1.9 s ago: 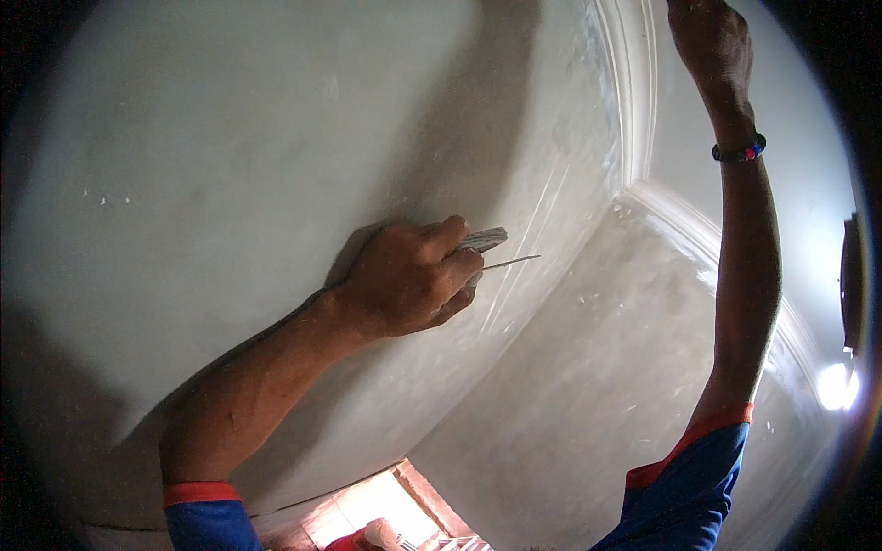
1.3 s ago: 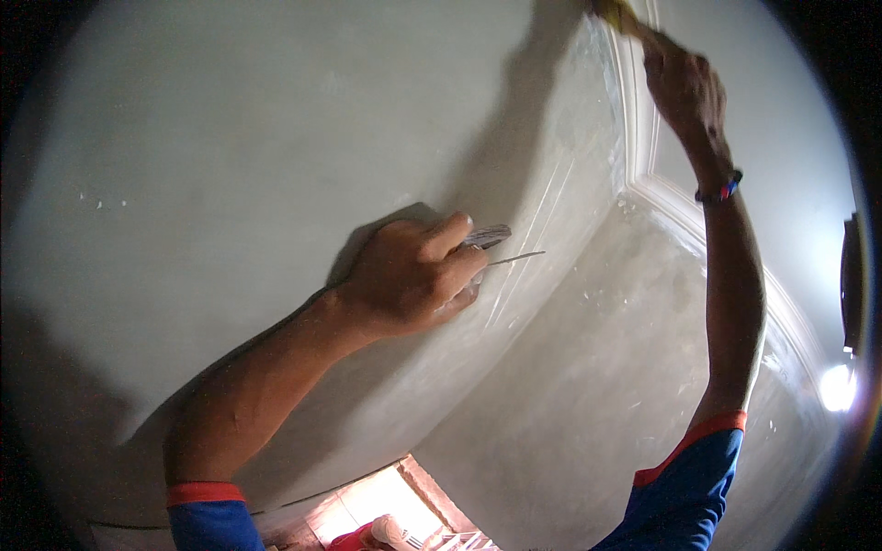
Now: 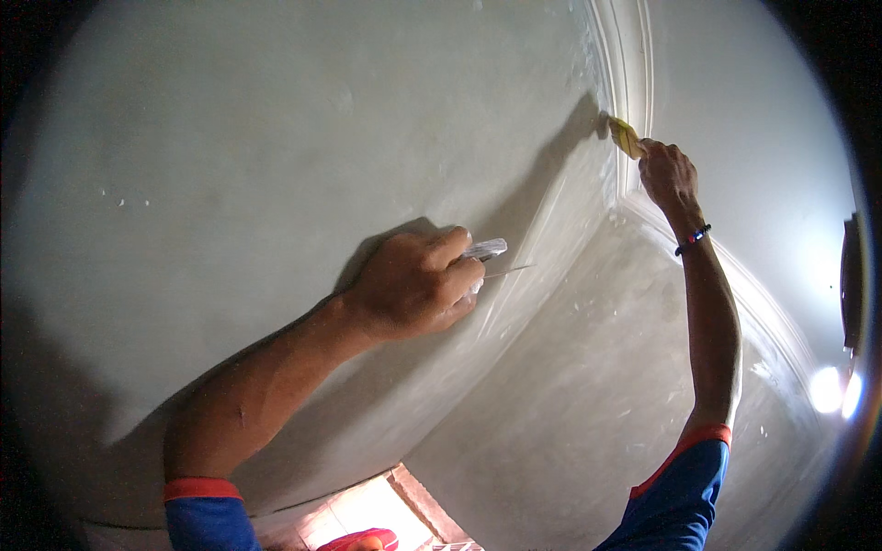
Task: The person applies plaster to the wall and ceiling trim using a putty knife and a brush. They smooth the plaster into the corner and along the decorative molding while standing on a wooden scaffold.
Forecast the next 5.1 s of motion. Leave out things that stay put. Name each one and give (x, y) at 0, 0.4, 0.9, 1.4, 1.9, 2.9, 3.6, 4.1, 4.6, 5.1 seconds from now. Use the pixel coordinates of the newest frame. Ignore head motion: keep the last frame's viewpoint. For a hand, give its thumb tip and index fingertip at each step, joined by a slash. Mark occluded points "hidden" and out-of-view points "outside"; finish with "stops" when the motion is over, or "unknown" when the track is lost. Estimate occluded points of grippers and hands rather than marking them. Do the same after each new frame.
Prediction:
yellow wooden-handled paintbrush: (624, 138) (620, 131) (613, 122) (607, 112) (606, 91) (625, 138) outside (627, 86) (637, 44) (662, 22)
left hand: (458, 298)/(462, 278) (464, 290)/(462, 272) (453, 290)/(454, 270) (462, 291)/(462, 274) (452, 294)/(456, 273) (460, 297)/(459, 275) (444, 292)/(442, 274) (457, 294)/(456, 275) stops
right hand: (646, 147)/(640, 134) (667, 6)/outside (635, 39)/(630, 21) (631, 127)/(630, 124) (630, 130)/(627, 119) (646, 143)/(642, 131) outside (655, 111)/(654, 103) (660, 90)/(660, 72) (686, 54)/(682, 33)

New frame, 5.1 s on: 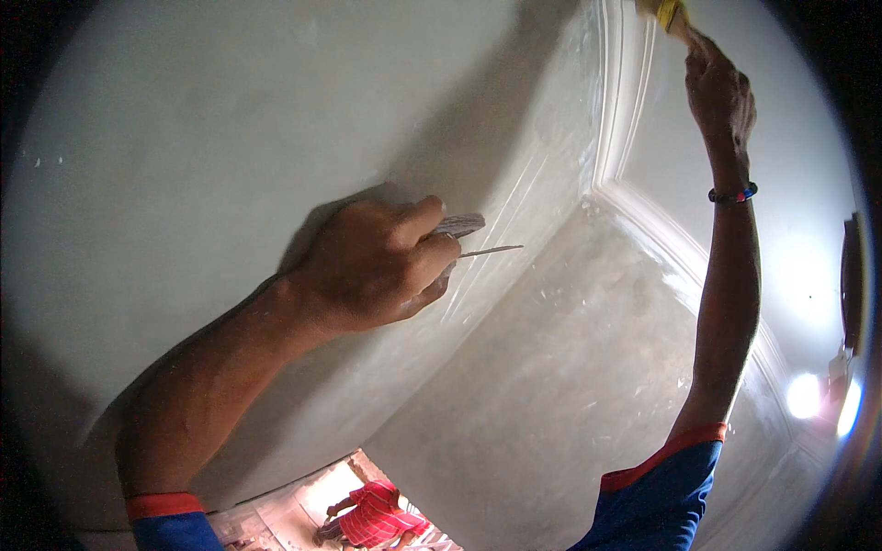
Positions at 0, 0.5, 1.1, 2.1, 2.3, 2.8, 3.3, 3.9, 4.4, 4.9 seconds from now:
yellow wooden-handled paintbrush: (671, 17) (649, 101) outside (657, 90) (667, 44) (648, 31) outside (674, 11) (654, 83) (644, 98)
plaster-covered red putty knives: (464, 236) (461, 236) (462, 237) (460, 238) (461, 232) (458, 237) (460, 237) (465, 239) (471, 242) (448, 243)
left hand: (417, 287)/(429, 258) (421, 286)/(428, 258) (420, 285)/(427, 257) (428, 285)/(430, 258) (427, 278)/(430, 252) (427, 283)/(426, 259) (426, 281)/(428, 259) (434, 268)/(428, 253) (449, 266)/(438, 254) (410, 294)/(414, 266)
right hand: (691, 50)/(690, 31) (664, 126)/(663, 110) (687, 43)/(685, 22) (672, 130)/(671, 106) (691, 83)/(690, 65) (662, 85)/(664, 57) (677, 39)/(680, 13) (690, 64)/(692, 32) (666, 127)/(668, 99) unknown

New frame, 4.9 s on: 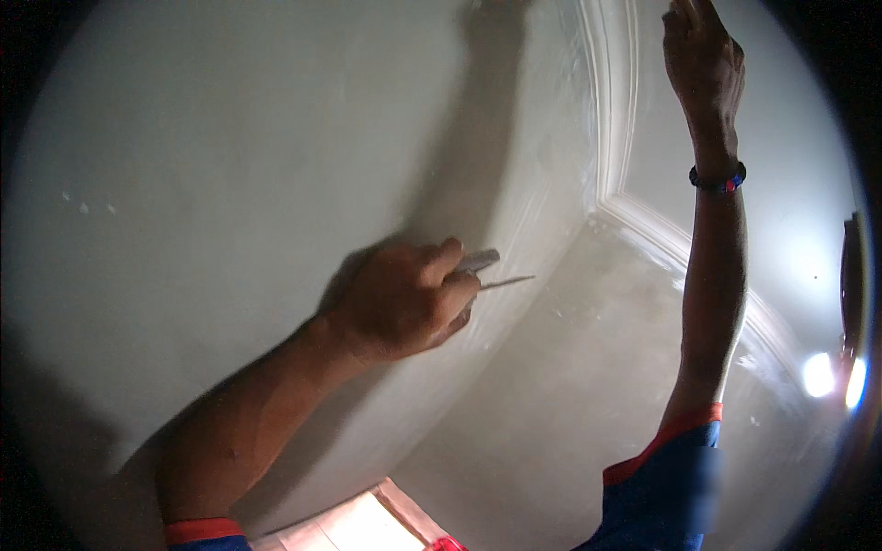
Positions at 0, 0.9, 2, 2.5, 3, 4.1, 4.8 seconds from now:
yellow wooden-handled paintbrush: (639, 118) (626, 141) (608, 102) (595, 74) (608, 90) (485, 526) outside
plaster-covered red putty knives: (481, 270) (479, 272) (469, 277) (465, 276) (463, 276) (436, 262) (478, 269)
left hand: (450, 317)/(453, 291) (459, 293)/(460, 278) (459, 284)/(455, 273) (457, 282)/(450, 271) (455, 281)/(442, 272) (434, 256)/(425, 248) (483, 257)/(472, 252)
right hand: (685, 16)/outside (616, 157)/(619, 148) (597, 123)/(596, 119) (604, 99)/(589, 102) (575, 103)/(588, 99) outside/(497, 546) outside

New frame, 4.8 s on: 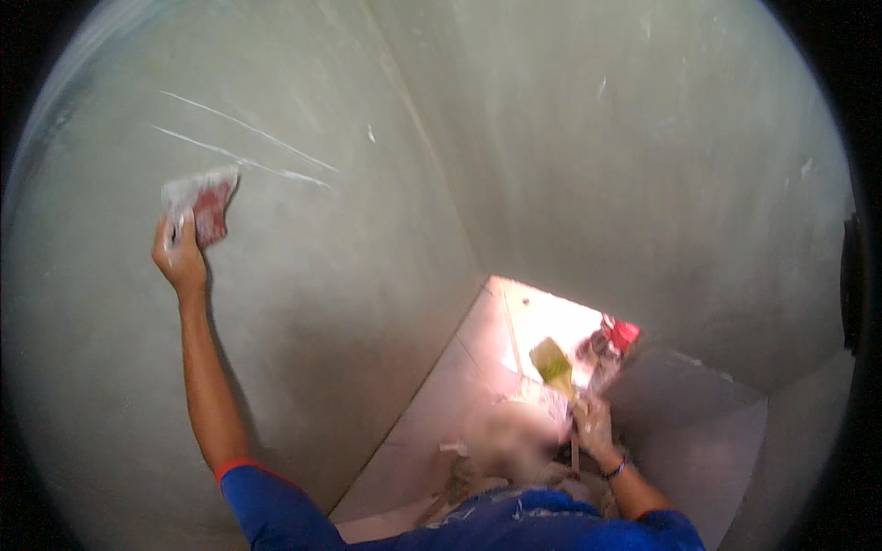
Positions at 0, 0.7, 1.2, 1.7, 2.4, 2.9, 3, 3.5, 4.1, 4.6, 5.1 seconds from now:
yellow wooden-handled paintbrush: (553, 366) (592, 448) outside (600, 526) (602, 511) (608, 522) (612, 512) (678, 350) outside outside outside
plaster-covered red putty knives: (200, 205) (317, 283) (374, 316) (456, 413) (445, 411) (468, 349) (469, 312) (362, 75) (358, 52) stops
right hand: (573, 405)/(572, 389) (596, 477)/(599, 469) outside (594, 534)/(594, 537) (595, 514)/(598, 511) (608, 508)/(611, 508) (614, 499)/(617, 499) (668, 388)/(682, 378) outside outside outside

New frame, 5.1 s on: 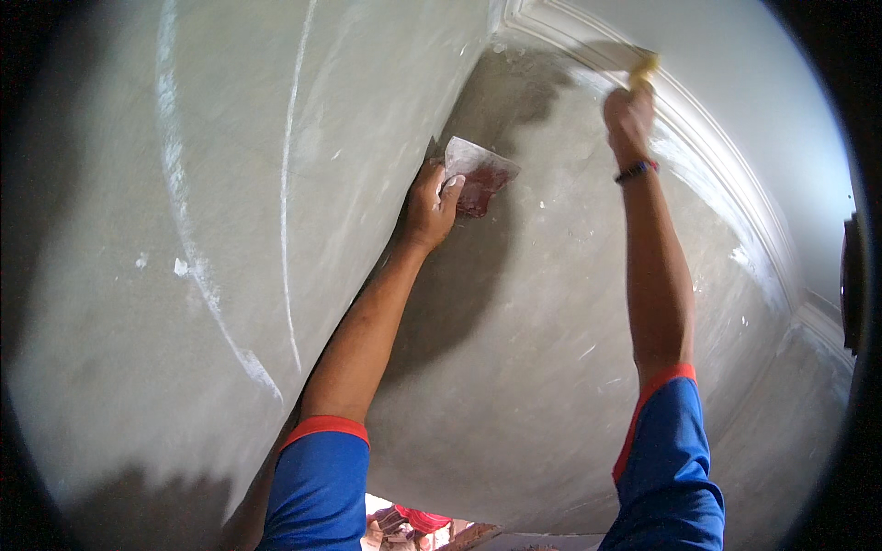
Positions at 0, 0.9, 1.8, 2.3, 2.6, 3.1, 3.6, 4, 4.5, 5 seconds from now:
yellow wooden-handled paintbrush: (644, 69) (564, 27) (526, 20) (543, 32) (590, 56) (511, 24) (551, 24) (626, 60) (541, 22) (551, 32)
right hand: (623, 93)/(629, 81) (570, 50)/(574, 35) (537, 40)/(538, 33) (550, 58)/(548, 42) (591, 86)/(598, 74) (537, 39)/(541, 29) (559, 45)/(556, 30) (620, 88)/(628, 73) (552, 32)/(551, 15) (558, 49)/(556, 37)

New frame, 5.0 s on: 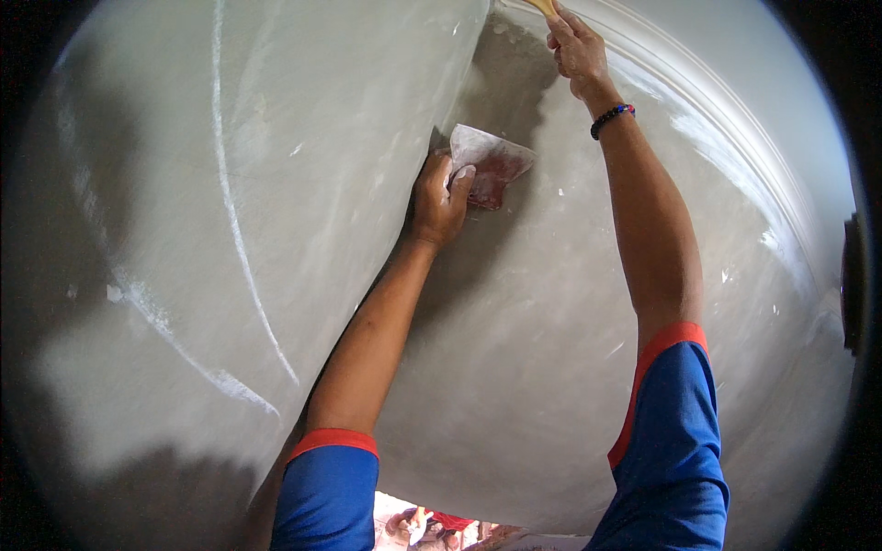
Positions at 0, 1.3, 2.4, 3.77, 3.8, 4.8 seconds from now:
yellow wooden-handled paintbrush: (543, 7) hidden outside outside outside outside
right hand: (553, 24)/(550, 13) outside (549, 18)/(551, 4) outside outside outside

